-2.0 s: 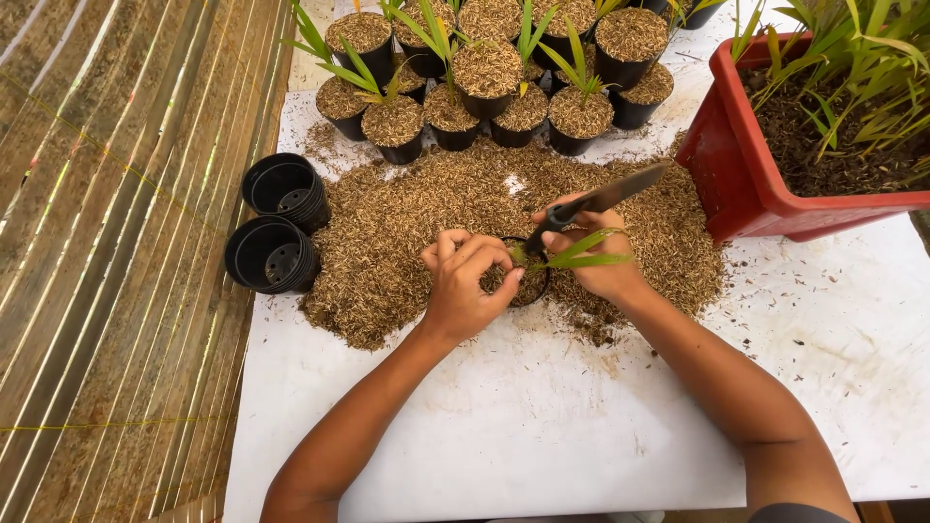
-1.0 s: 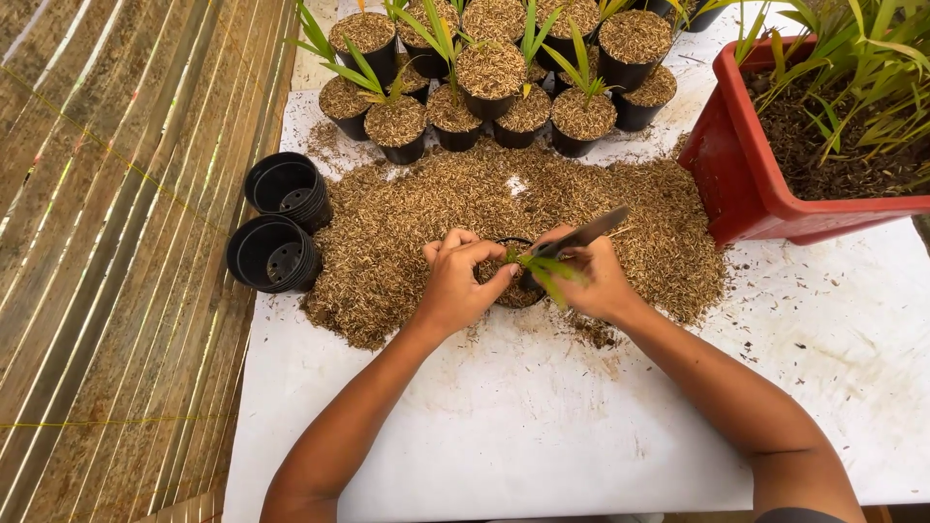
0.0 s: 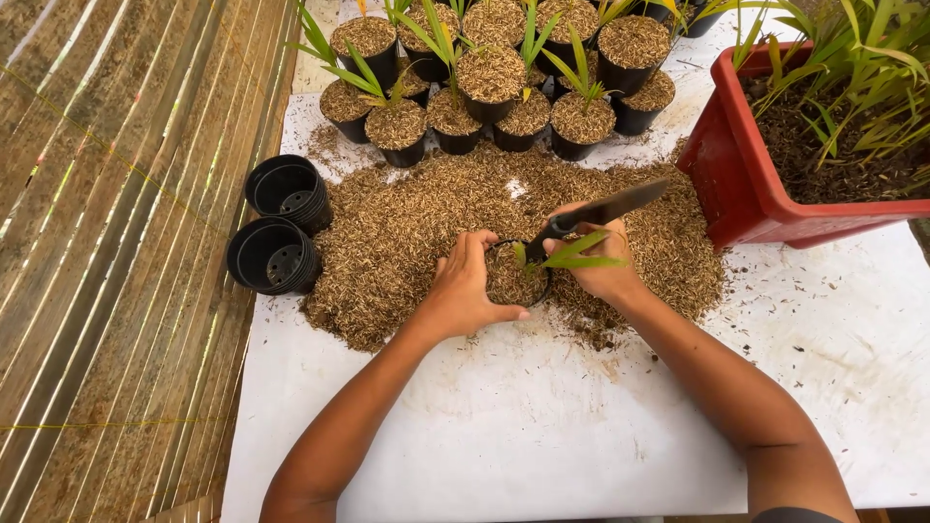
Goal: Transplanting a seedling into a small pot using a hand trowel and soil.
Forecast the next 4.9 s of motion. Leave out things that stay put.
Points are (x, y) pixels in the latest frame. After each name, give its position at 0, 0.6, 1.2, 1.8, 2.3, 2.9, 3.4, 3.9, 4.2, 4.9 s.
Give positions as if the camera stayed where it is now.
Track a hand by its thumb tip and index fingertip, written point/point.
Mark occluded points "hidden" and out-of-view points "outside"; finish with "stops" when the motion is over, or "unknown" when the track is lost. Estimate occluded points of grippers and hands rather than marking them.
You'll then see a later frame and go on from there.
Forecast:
dark hand trowel: (589, 214) (578, 208) (576, 210) (569, 238) (582, 205) (566, 180) (553, 180) (560, 206) (583, 227) (573, 234)
left hand: (532, 322)/(494, 243) (514, 323)/(493, 242) (512, 321)/(496, 237) (522, 334)/(498, 236) (531, 317)/(497, 234) (524, 318)/(492, 250) (517, 319)/(486, 252) (525, 317)/(479, 257) (528, 315)/(479, 262) (499, 309)/(475, 255)
right hand: (544, 240)/(546, 219) (539, 242)/(537, 215) (535, 243)/(532, 214) (527, 245)/(527, 218) (539, 244)/(541, 220) (575, 218)/(570, 204) (569, 195)/(573, 185) (587, 208)/(584, 206) (619, 232)/(613, 224) (606, 244)/(598, 224)

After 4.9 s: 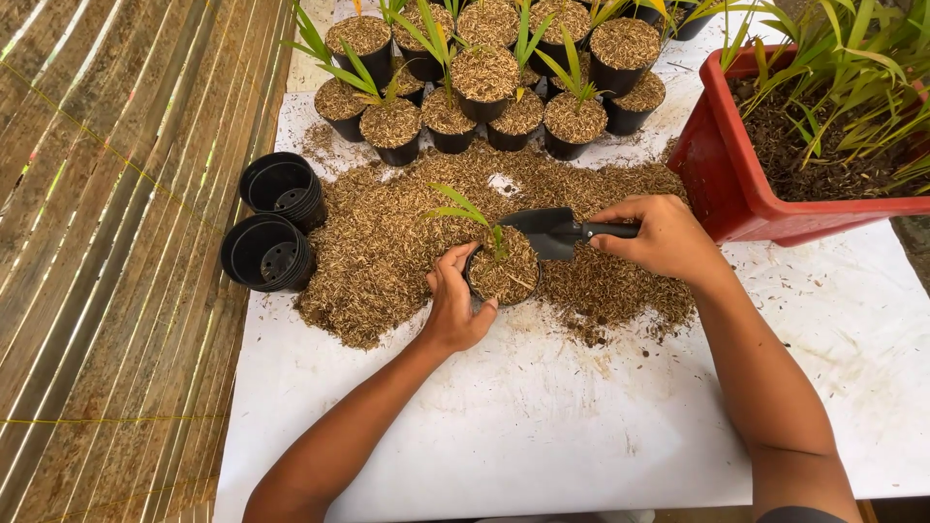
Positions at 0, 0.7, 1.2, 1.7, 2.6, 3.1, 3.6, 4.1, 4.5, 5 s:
dark hand trowel: (567, 232) (587, 188) (567, 203) (576, 198) (591, 212) (587, 219) (590, 218) (575, 183) (536, 172) (544, 196)
left hand: (494, 307)/(471, 253) (523, 309)/(498, 257) (512, 308)/(500, 258) (507, 312)/(504, 257) (506, 313)/(500, 257) (518, 309)/(498, 251) (495, 307)/(493, 249) (523, 312)/(477, 253) stops
right hand: (599, 241)/(591, 222) (551, 227)/(546, 208) (523, 242)/(517, 221) (523, 228)/(518, 204) (536, 254)/(535, 231) (537, 248)/(537, 224) (538, 247)/(538, 223) (607, 212)/(606, 201) (553, 193)/(556, 180) (564, 202)/(565, 198)

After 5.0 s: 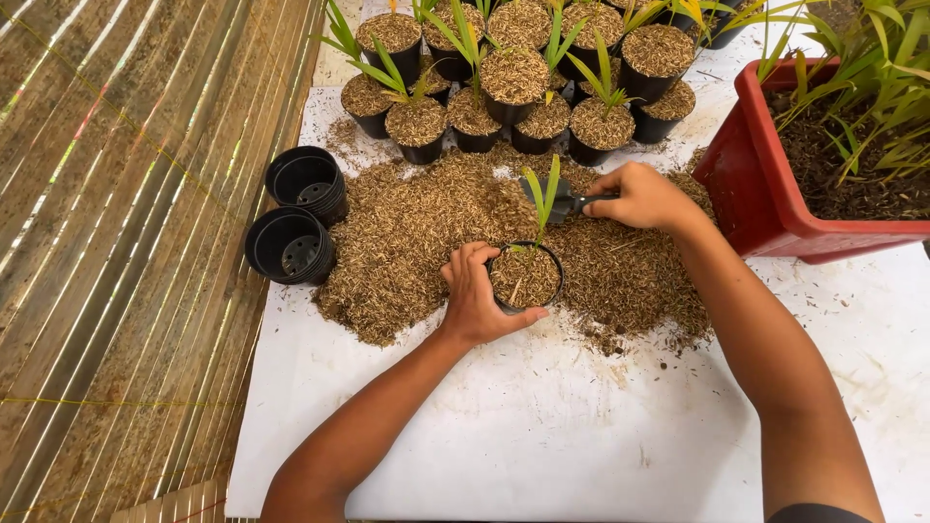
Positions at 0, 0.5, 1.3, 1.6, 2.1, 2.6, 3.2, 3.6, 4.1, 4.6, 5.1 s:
dark hand trowel: (568, 200) (605, 242) (593, 244) (587, 239) (569, 231) (608, 188) (618, 227) (624, 217) (620, 204) (617, 205) (620, 219)
left hand: (542, 312)/(496, 254) (542, 312)/(495, 256) (531, 310)/(491, 260) (517, 305)/(494, 259) (522, 308)/(490, 257) (541, 320)/(500, 252) (538, 315)/(501, 253) (530, 314)/(501, 259) (522, 316)/(503, 261) (522, 317)/(506, 259) (537, 316)/(503, 261)
right hand: (589, 208)/(589, 204) (637, 261)/(631, 251) (623, 267)/(617, 245) (619, 261)/(615, 237) (598, 249)/(594, 224) (584, 230)/(579, 215) (567, 256)/(570, 234) (565, 249)/(569, 224) (559, 234)/(563, 207) (557, 235)/(560, 210) (558, 253)/(560, 231)

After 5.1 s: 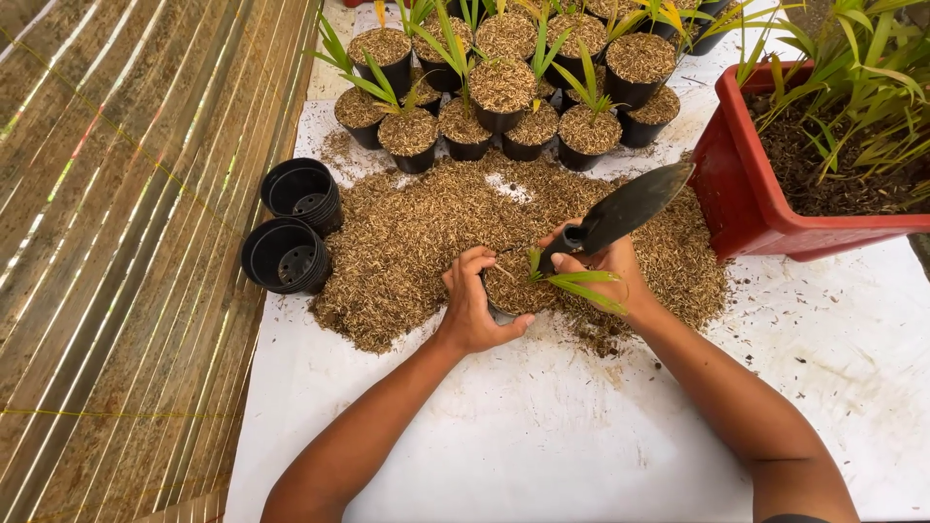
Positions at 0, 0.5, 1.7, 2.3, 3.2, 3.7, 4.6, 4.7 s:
dark hand trowel: (607, 221) (609, 229) (620, 225) (612, 223) (620, 224) (616, 224) (637, 192) (629, 180)
left hand: (530, 318)/(495, 265) (532, 315)/(493, 266) (511, 319)/(500, 268) (512, 310)/(497, 259) (519, 316)/(495, 256) (511, 315)/(503, 254) (526, 320)/(511, 257) (524, 315)/(510, 255)
right hand: (548, 256)/(549, 234) (552, 263)/(553, 247) (559, 250)/(564, 226) (555, 255)/(559, 228) (558, 252)/(563, 228) (557, 253)/(560, 228) (580, 223)/(585, 200) (591, 220)/(595, 201)

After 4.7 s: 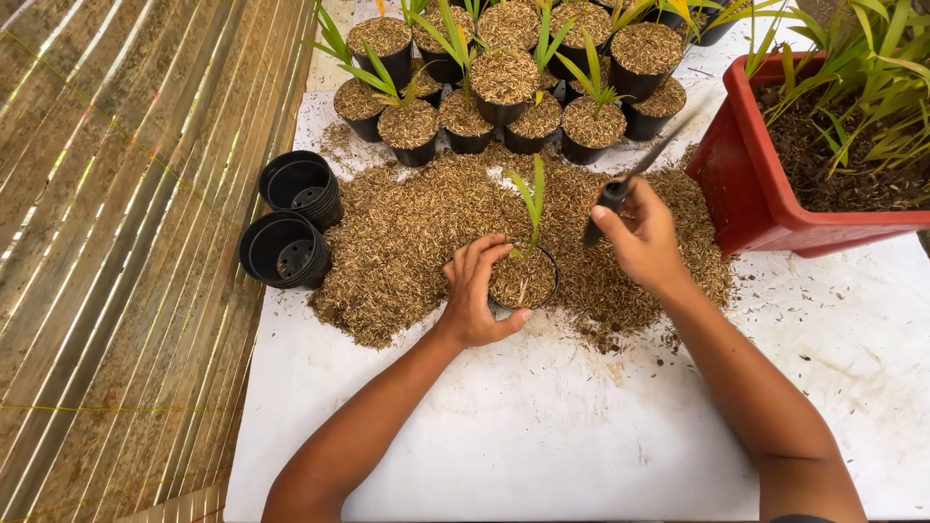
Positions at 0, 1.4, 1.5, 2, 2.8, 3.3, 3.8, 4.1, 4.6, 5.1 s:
dark hand trowel: (634, 173) (639, 216) (624, 214) (574, 208) (604, 228) (575, 281) (575, 269) (563, 274) (566, 273) (600, 189)
left hand: (525, 310)/(511, 249) (506, 280)/(516, 276) (507, 279)/(516, 276) (505, 276)/(514, 275) (507, 281)/(516, 280) (501, 288)/(502, 260) (526, 316)/(494, 243) (508, 317)/(493, 236) (508, 318)/(494, 241) (537, 318)/(485, 254)
right hand: (594, 214)/(598, 195) (666, 233)/(667, 213) (647, 229)/(648, 212) (605, 219)/(603, 211) (635, 260)/(621, 224) (604, 321)/(587, 295) (615, 299)/(595, 281) (599, 307)/(585, 293) (606, 297)/(585, 279) (627, 212)/(629, 194)

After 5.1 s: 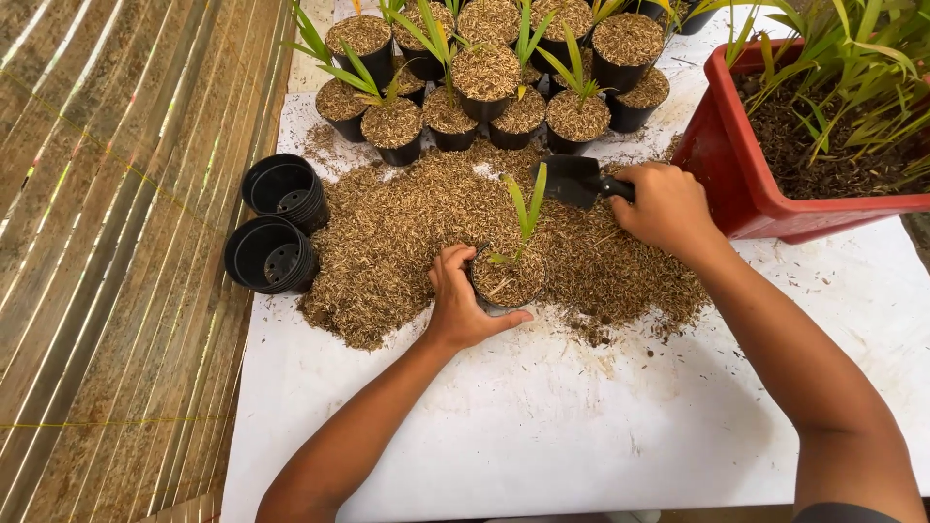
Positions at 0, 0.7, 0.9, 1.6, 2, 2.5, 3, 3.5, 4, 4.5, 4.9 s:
dark hand trowel: (587, 183) (561, 206) (567, 208) (563, 254) (552, 265) (549, 273) (553, 265) (574, 192) (552, 202) (576, 221) (569, 262)
left hand: (527, 315)/(473, 253) (501, 305)/(474, 249) (520, 313)/(473, 252) (523, 311)/(474, 256) (522, 309)/(473, 256) (521, 313)/(476, 255) (506, 313)/(477, 257) (510, 312)/(475, 256) (514, 311)/(475, 257) (499, 309)/(476, 255) (521, 316)/(474, 259)
right hand: (615, 206)/(616, 187) (589, 214)/(584, 211) (606, 223)/(600, 219) (601, 282)/(581, 254) (589, 298)/(571, 281) (584, 303)/(570, 293) (595, 287)/(574, 272) (599, 204)/(598, 190) (583, 212)/(579, 204) (616, 238)/(605, 215) (607, 292)/(588, 273)

